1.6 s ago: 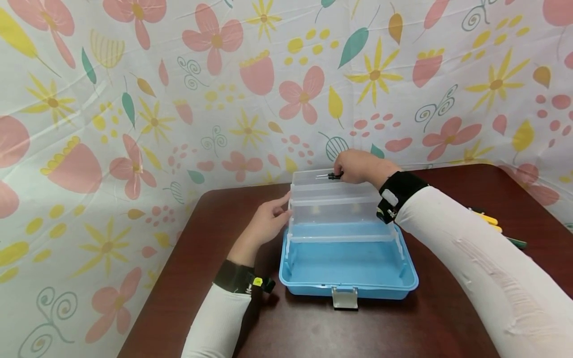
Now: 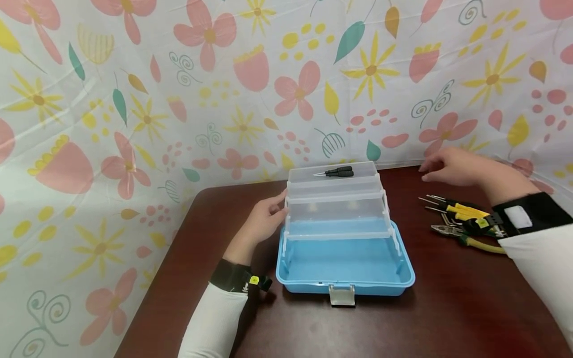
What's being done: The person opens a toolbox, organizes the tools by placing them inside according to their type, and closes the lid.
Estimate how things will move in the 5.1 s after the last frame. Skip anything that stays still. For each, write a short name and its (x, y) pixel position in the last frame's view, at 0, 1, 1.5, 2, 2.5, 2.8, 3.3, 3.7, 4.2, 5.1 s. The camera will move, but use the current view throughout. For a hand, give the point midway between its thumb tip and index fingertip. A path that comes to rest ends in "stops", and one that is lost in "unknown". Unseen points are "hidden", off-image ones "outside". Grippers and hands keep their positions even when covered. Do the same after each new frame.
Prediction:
small black screwdriver: (450, 202) (450, 202) (450, 202) (452, 202) (455, 200) (457, 200) (459, 201) (459, 193) (436, 171) (364, 159)
right hand: (430, 176) (467, 203) (467, 203) (467, 203) (467, 203) (467, 203) (469, 203) (466, 197) (442, 173) (371, 161)

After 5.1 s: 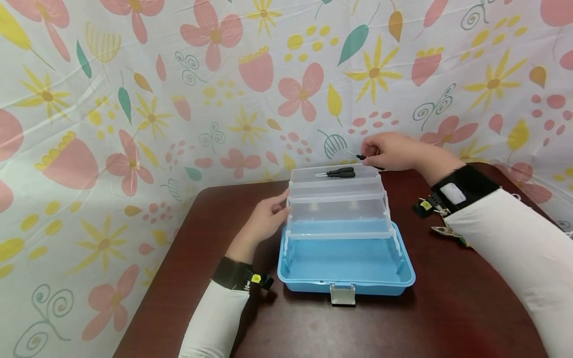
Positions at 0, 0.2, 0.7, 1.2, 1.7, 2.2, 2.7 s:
small black screwdriver: (366, 160) (350, 162) (333, 172) (333, 175) (333, 176) stops
right hand: (373, 162) (358, 166) (341, 174) (341, 177) (342, 178) (343, 177) (368, 182)

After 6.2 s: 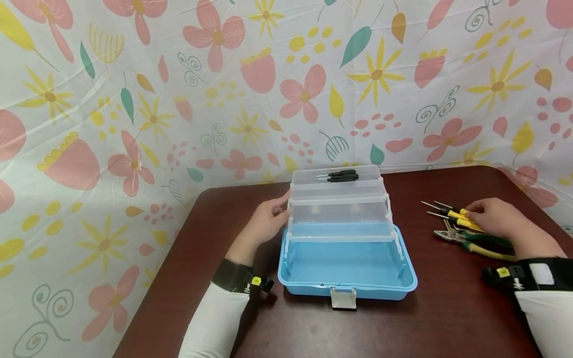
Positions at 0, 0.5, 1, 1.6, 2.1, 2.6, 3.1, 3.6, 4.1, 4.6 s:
yellow-handled screwdriver: (465, 207) (467, 204) (462, 190) (453, 185) (442, 184) (427, 188) (425, 188) (417, 187) (383, 184) (352, 176)

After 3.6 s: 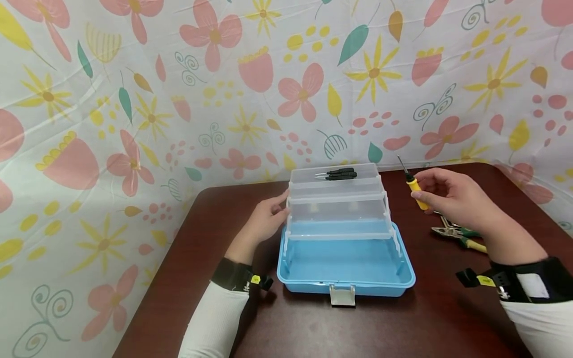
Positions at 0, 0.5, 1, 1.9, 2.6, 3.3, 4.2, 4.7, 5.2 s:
yellow-handled screwdriver: (415, 185) (381, 182) (350, 174) (338, 184) stops
right hand: (422, 189) (389, 186) (363, 178) (352, 186) (354, 187) (415, 190) (462, 210) (466, 215) (466, 216)

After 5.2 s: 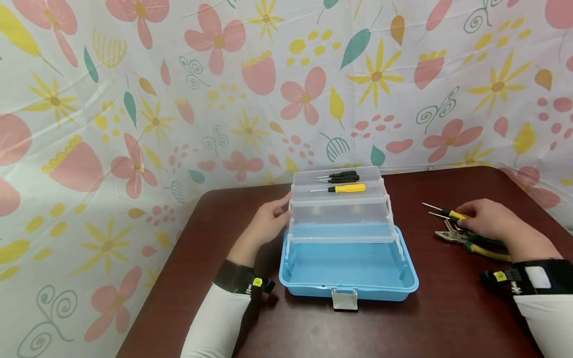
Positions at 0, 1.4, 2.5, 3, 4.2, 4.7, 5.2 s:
yellow-handled screwdriver: (455, 215) (453, 217) (452, 209) (450, 201) (432, 191) (429, 191) (416, 196)
right hand: (470, 219) (467, 221) (461, 213) (458, 204) (441, 197) (436, 197) (424, 204)

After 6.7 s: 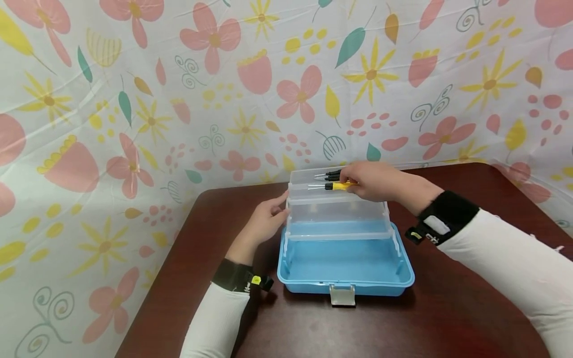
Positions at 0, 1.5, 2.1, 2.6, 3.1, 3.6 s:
right hand: (354, 190) (354, 192) (372, 188) (445, 194) (469, 211) (469, 217)

